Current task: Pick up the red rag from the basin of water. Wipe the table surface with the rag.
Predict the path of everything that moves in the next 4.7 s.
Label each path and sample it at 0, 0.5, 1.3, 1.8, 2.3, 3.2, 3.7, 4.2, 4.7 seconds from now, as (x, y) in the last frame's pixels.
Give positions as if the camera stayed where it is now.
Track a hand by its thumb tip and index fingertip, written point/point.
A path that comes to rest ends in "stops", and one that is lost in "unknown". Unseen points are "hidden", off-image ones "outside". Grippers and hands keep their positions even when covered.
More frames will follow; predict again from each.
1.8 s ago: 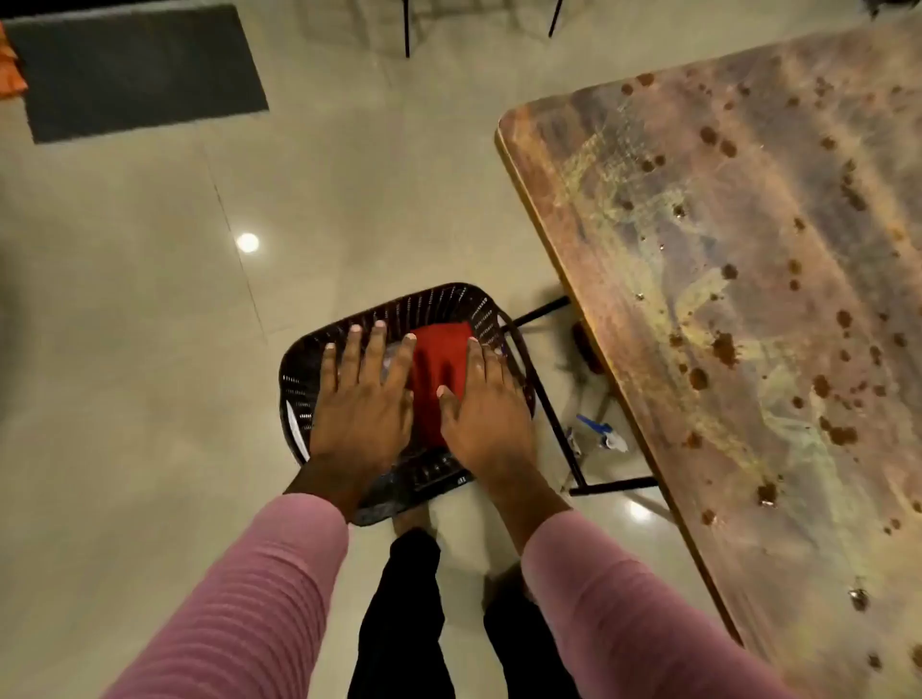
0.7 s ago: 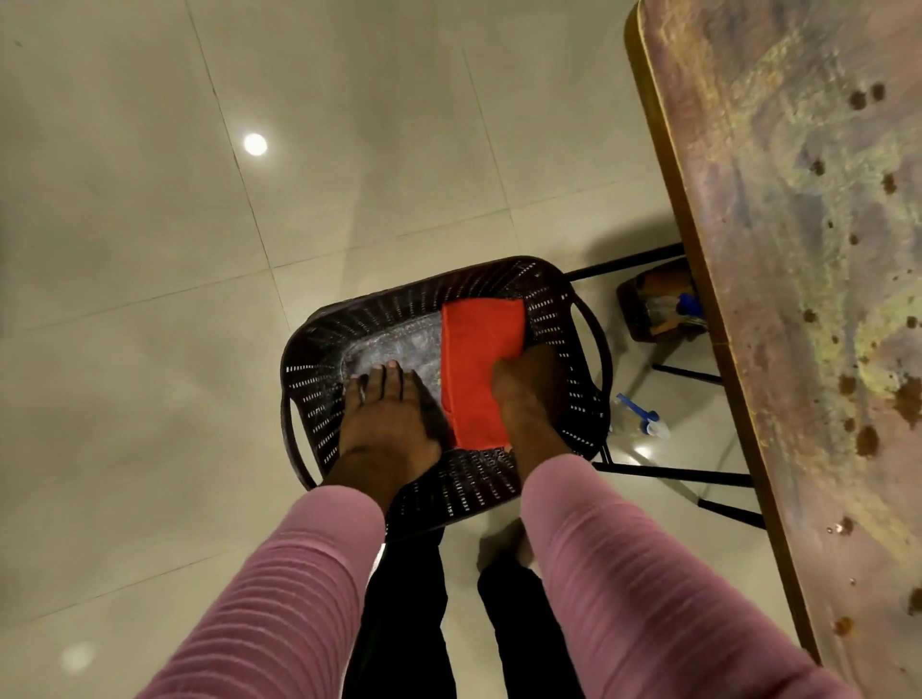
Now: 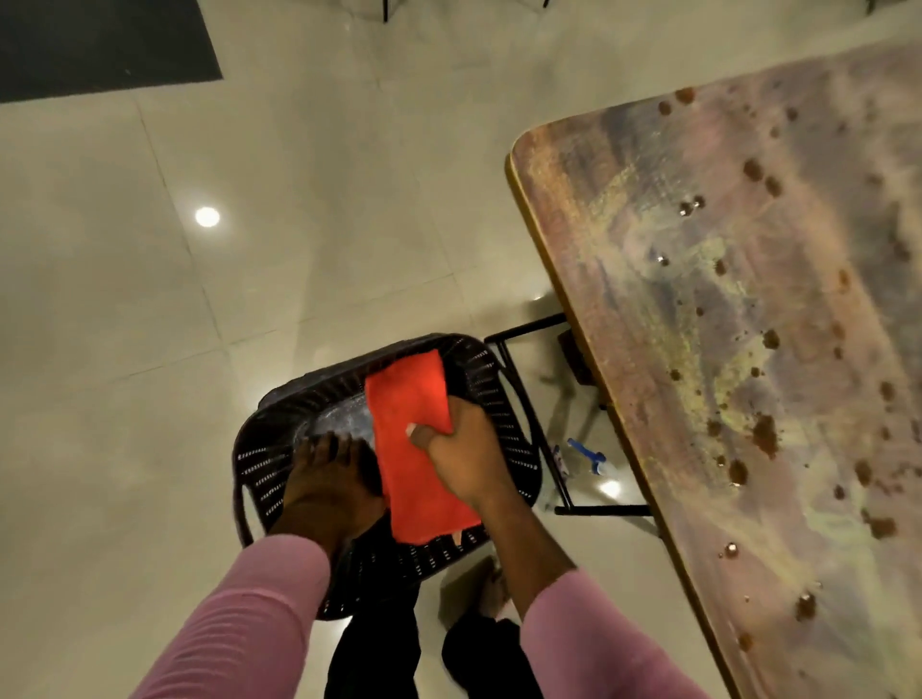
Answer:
red rag: (418, 447) (820, 395) (678, 275) (642, 248) (626, 233) (599, 177) (593, 190) (592, 250) (610, 295)
left hand: (388, 479)/(362, 435) (472, 370)/(470, 376) (474, 112)/(507, 149) (496, 143)/(529, 155) (513, 134)/(550, 141) (517, 142)/(549, 155) (519, 146)/(539, 164) (496, 128)/(532, 167) (498, 109)/(492, 137)
right hand: (408, 427)/(411, 419) (797, 334)/(795, 287) (629, 265)/(622, 216) (612, 231)/(588, 186) (575, 225)/(571, 189) (566, 143)/(554, 96) (554, 151)/(542, 115) (556, 247)/(533, 191) (575, 287)/(556, 243)

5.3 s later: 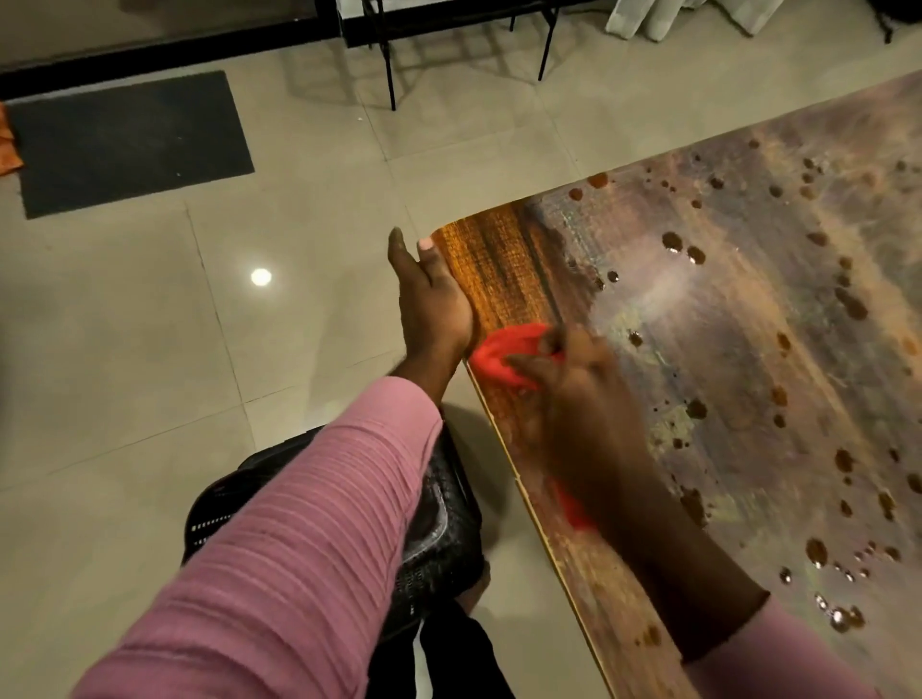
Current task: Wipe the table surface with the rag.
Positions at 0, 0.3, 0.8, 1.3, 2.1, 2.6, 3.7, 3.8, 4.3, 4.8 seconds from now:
red rag: (559, 411) (551, 451) (565, 490) (590, 544) (638, 624) outside outside outside outside outside
left hand: (422, 243)/(395, 229) (419, 243)/(385, 225) (423, 242)/(389, 226) (443, 309)/(400, 289) (449, 313)/(404, 293) (513, 439)/(466, 407) (541, 510)/(476, 471) (533, 525)/(468, 492) (539, 524)/(474, 491) (569, 601)/(496, 572)
right hand: (526, 385)/(509, 356) (504, 444)/(483, 411) (517, 480)/(501, 445) (551, 534)/(526, 501) (590, 602)/(549, 564) (605, 658)/(576, 635) (707, 658)/(678, 604) (696, 664)/(674, 614) outside outside

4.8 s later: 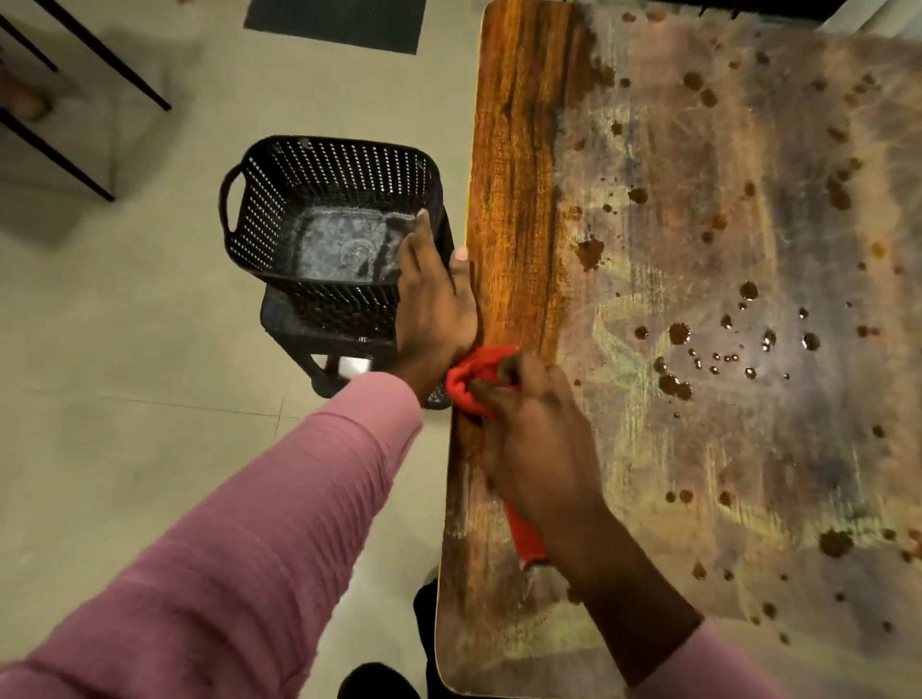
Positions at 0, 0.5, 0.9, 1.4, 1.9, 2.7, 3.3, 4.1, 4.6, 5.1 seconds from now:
red rag: (519, 447) (522, 461) (536, 519) (531, 629) (555, 668) outside outside (688, 668) (709, 637) (698, 578)
left hand: (459, 246)/(420, 207) (457, 241)/(421, 202) (460, 307)/(418, 261) (444, 327)/(397, 284) (443, 330)/(392, 287) (491, 469)/(448, 419) (497, 466)/(462, 419) (489, 469)/(455, 421) (493, 467)/(461, 418) (494, 468)/(464, 418)
right hand: (483, 407)/(468, 381) (488, 479)/(458, 457) (483, 562)/(447, 542) (481, 684)/(450, 660) outside outside/(524, 665) outside (666, 627)/(681, 573) (710, 586)/(716, 536) (707, 529)/(714, 488)

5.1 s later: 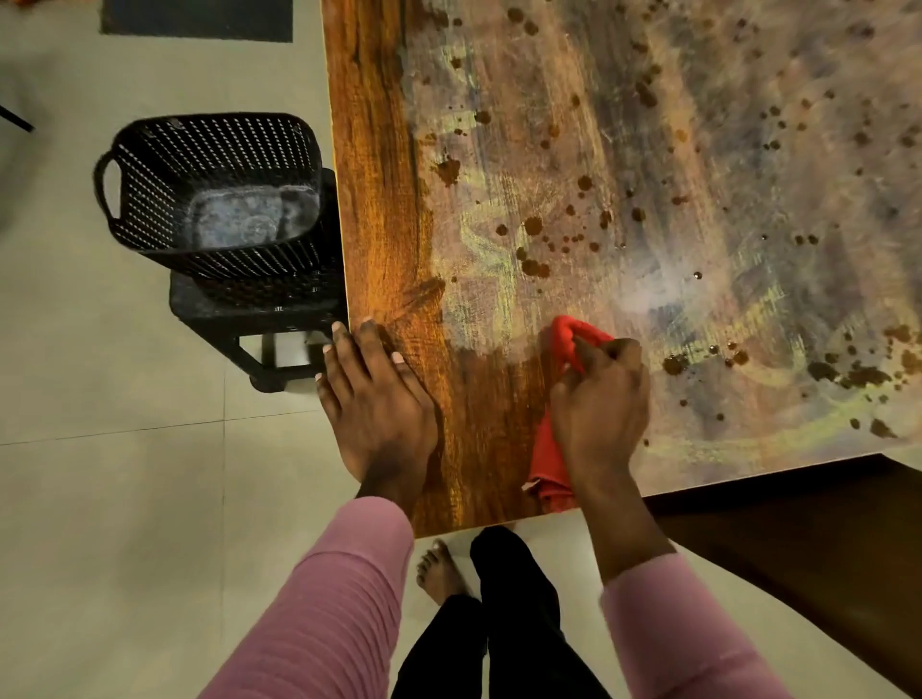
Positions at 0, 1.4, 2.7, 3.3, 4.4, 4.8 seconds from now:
red rag: (573, 412) (525, 350) (447, 271) (469, 253) (486, 181) (428, 167)
left hand: (391, 360)/(360, 326) (349, 245)/(313, 226) (351, 245)/(324, 232) (348, 244)/(320, 228) (332, 147)/(304, 149) (330, 140)/(307, 146)
right hand: (572, 371)/(576, 340) (516, 323)/(525, 285) (418, 254)/(414, 226) (453, 224)/(445, 198) (479, 144)/(486, 124) (408, 131)/(398, 114)

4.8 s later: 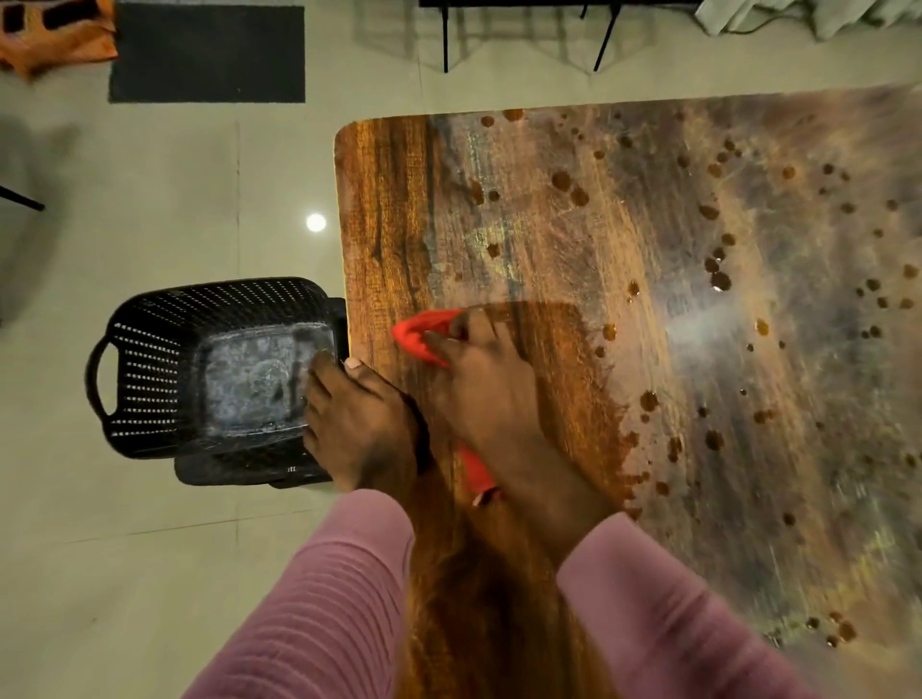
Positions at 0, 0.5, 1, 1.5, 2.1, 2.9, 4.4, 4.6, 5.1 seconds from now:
red rag: (464, 398) (451, 363) (478, 323) (535, 291) (518, 265) (467, 232) (573, 179) (562, 199) (585, 158)
left hand: (348, 363)/(321, 353) (349, 363)/(324, 358) (348, 361)/(324, 353) (350, 341)/(302, 315) (366, 258)/(321, 225) (393, 235)/(335, 204) (379, 239)/(357, 216) (471, 223)/(457, 197) (494, 216)/(479, 175)
right hand: (440, 359)/(428, 329) (422, 336)/(410, 306) (459, 277)/(468, 256) (535, 240)/(549, 208) (515, 213)/(525, 202) (448, 184)/(452, 157) (566, 130)/(563, 99) (548, 163)/(533, 130) (571, 123)/(571, 105)

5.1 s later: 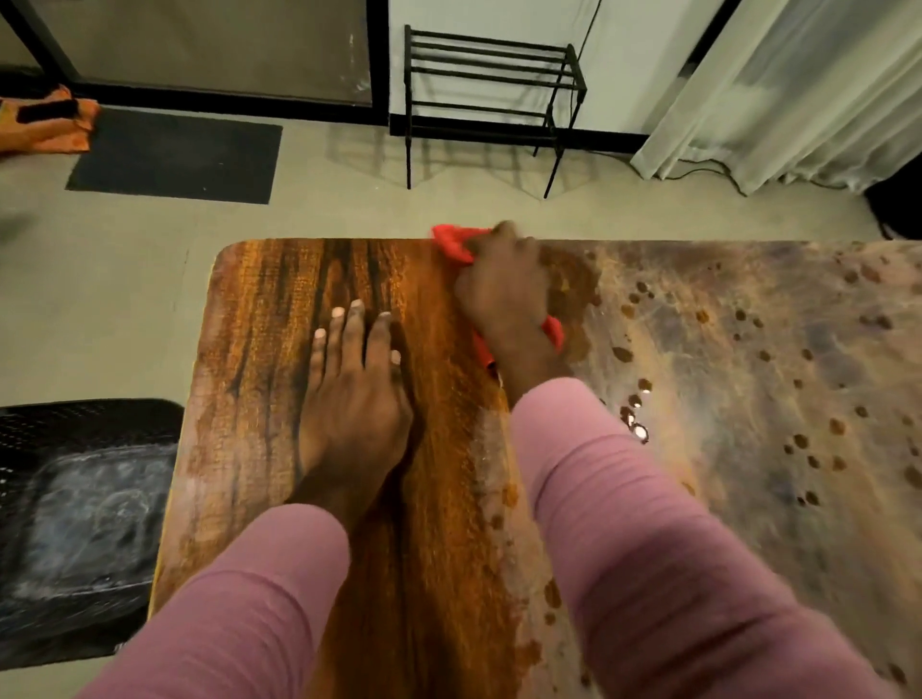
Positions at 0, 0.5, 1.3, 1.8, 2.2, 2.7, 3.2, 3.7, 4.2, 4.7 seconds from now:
red rag: (497, 291) (512, 316) (592, 427) (566, 509) (515, 575) (543, 611) outside outside outside outside
left hand: (385, 351)/(375, 304) (394, 348)/(379, 302) (395, 349)/(382, 303) (397, 353)/(384, 305) (396, 353)/(383, 306) (407, 355)/(395, 309) (406, 649)/(408, 562) (413, 651)/(418, 563) (411, 662)/(423, 573) outside
right hand: (479, 257)/(482, 239) (496, 278)/(495, 255) (595, 380)/(597, 355) (556, 455)/(552, 417) (500, 531)/(486, 484) (533, 573)/(511, 518) outside/(504, 658) outside outside outside

